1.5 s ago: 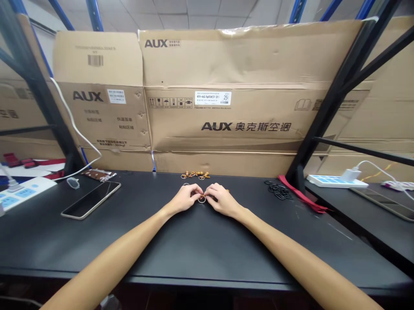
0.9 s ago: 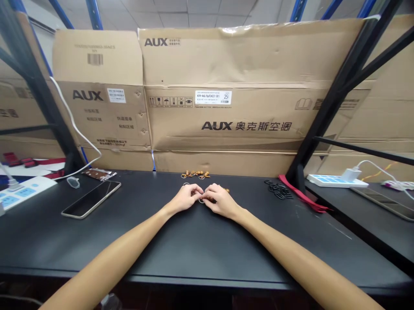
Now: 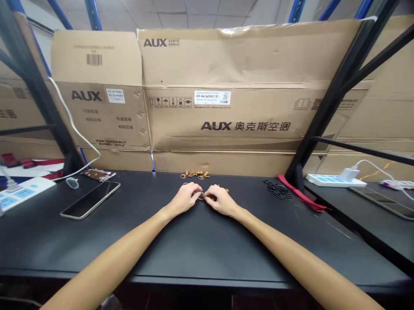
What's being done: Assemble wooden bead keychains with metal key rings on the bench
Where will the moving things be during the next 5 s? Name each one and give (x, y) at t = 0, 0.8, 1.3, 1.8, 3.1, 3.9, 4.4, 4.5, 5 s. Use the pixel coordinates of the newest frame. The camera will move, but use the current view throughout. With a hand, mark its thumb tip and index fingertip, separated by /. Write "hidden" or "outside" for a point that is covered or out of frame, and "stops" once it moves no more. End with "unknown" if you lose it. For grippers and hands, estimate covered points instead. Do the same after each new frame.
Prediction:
metal key ring: (201, 196) (202, 195) (200, 196) (200, 197) (186, 186) (184, 185) stops
wooden bead charm: (206, 196) hidden hidden hidden (209, 192) (216, 187) hidden hidden hidden
left hand: (201, 193)/(203, 193) (200, 194)/(201, 194) (199, 193)/(199, 193) (198, 192)/(197, 196) (185, 185)/(182, 187) (188, 190)/(186, 184) (207, 182)/(203, 175) (208, 183)/(203, 176) (213, 195)/(207, 184)
right hand: (207, 198)/(205, 200) (204, 198)/(204, 200) (204, 199)/(203, 201) (204, 200)/(202, 202) (211, 192)/(211, 192) (217, 188)/(215, 188) stops

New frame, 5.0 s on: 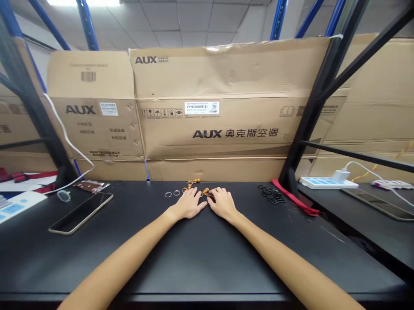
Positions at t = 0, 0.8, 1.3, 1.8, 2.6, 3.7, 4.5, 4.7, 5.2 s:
wooden bead charm: hidden (204, 200) (199, 209) (196, 207) (198, 208) (201, 206) (205, 206) stops
left hand: (206, 203)/(201, 192) (203, 219)/(204, 206) (196, 220)/(197, 207) (190, 213)/(193, 207) (197, 217)/(198, 214) (194, 205)/(193, 210) stops
right hand: (209, 197)/(209, 195) (213, 196)/(212, 194) (205, 202)/(202, 202) (201, 211)/(201, 212) (201, 208)/(199, 210) (198, 206)/(198, 210) stops

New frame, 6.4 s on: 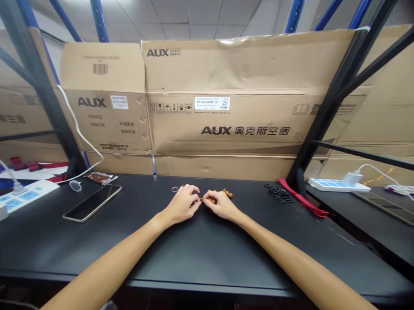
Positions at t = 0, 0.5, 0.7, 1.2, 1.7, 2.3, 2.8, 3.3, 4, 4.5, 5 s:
wooden bead charm: (212, 201) (218, 192) (219, 191) hidden hidden hidden hidden hidden hidden hidden hidden
left hand: (201, 202)/(200, 205) (194, 195)/(194, 199) (182, 190)/(181, 192) (183, 194)/(184, 196) (194, 202)/(191, 202) (196, 204)/(193, 206) (196, 203)/(197, 205) (197, 200)/(196, 204) (197, 199)/(197, 201) (196, 200)/(193, 202) (194, 198)/(191, 204)
right hand: (205, 200)/(204, 204) (214, 190)/(212, 191) (218, 189)/(216, 188) (220, 192)/(217, 189) (203, 203)/(202, 199) (207, 195)/(207, 198) (209, 195)/(211, 201) (201, 205)/(200, 201) (202, 203)/(202, 205) stops

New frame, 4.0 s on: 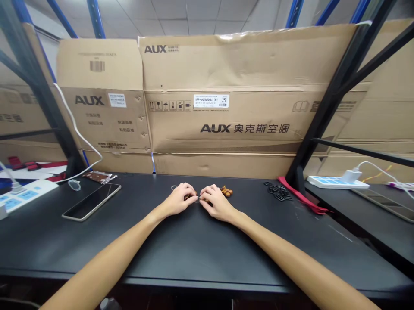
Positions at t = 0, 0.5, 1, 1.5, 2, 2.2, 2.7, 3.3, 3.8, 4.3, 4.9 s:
metal key ring: (197, 199) (196, 201) (196, 199) (196, 197) (196, 198) (197, 196) (187, 189) (179, 194) (172, 197) stops
wooden bead charm: (192, 195) (192, 195) (192, 195) (192, 195) (192, 195) (192, 195) (192, 195) (192, 195) (197, 202) (197, 199) (199, 199)
left hand: (196, 198)/(196, 199) (195, 198)/(192, 200) (193, 196)/(191, 203) (194, 195)/(192, 199) (194, 195)/(193, 200) (195, 196)/(196, 197) (188, 187)/(186, 191) (188, 194)/(188, 190) (198, 206)/(201, 202) (195, 205)/(197, 199) (195, 200)/(193, 204)
right hand: (201, 201)/(201, 204) (201, 201)/(201, 204) (199, 202)/(198, 204) (200, 201)/(199, 203) (200, 201)/(198, 203) (201, 200)/(198, 202) (201, 200)/(199, 201) (205, 198)/(207, 192) (203, 202)/(200, 198) (203, 196)/(207, 201) (205, 193)/(209, 200)

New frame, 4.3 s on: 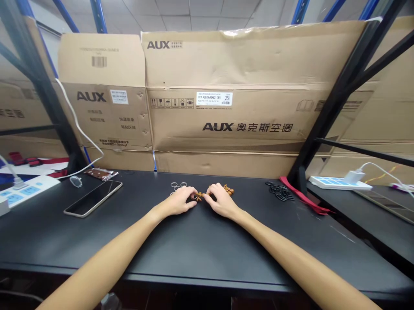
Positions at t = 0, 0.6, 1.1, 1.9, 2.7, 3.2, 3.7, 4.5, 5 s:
metal key ring: (194, 198) (195, 198) (198, 197) (200, 196) stops
wooden bead charm: (199, 197) (200, 197) (202, 200) (201, 201) (199, 206) stops
left hand: (196, 203)/(198, 197) (196, 198)/(195, 202) (199, 197)/(198, 199) (200, 195)/(199, 197) (203, 200)/(202, 203) (204, 199)/(203, 203) (205, 202)/(203, 206) (202, 195)/(201, 196) (202, 197)/(201, 200)

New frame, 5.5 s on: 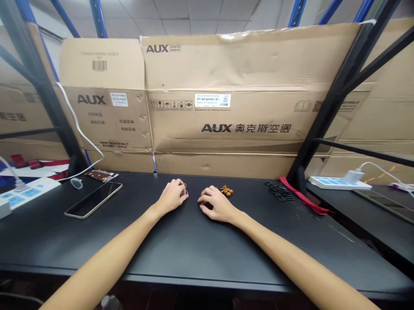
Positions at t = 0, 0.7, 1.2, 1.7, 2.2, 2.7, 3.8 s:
metal key ring: (185, 189) hidden hidden (166, 190) stops
wooden bead charm: (207, 201) (215, 194) (219, 193) (223, 193) (227, 192) stops
left hand: (188, 194)/(184, 196) (185, 190)/(187, 186) (181, 187)/(182, 184) (197, 199)/(196, 190) (198, 200)/(199, 192) stops
right hand: (202, 206)/(199, 204) (211, 195)/(211, 189) (218, 192)/(215, 192) (207, 196)/(205, 187) (204, 201)/(202, 191) stops

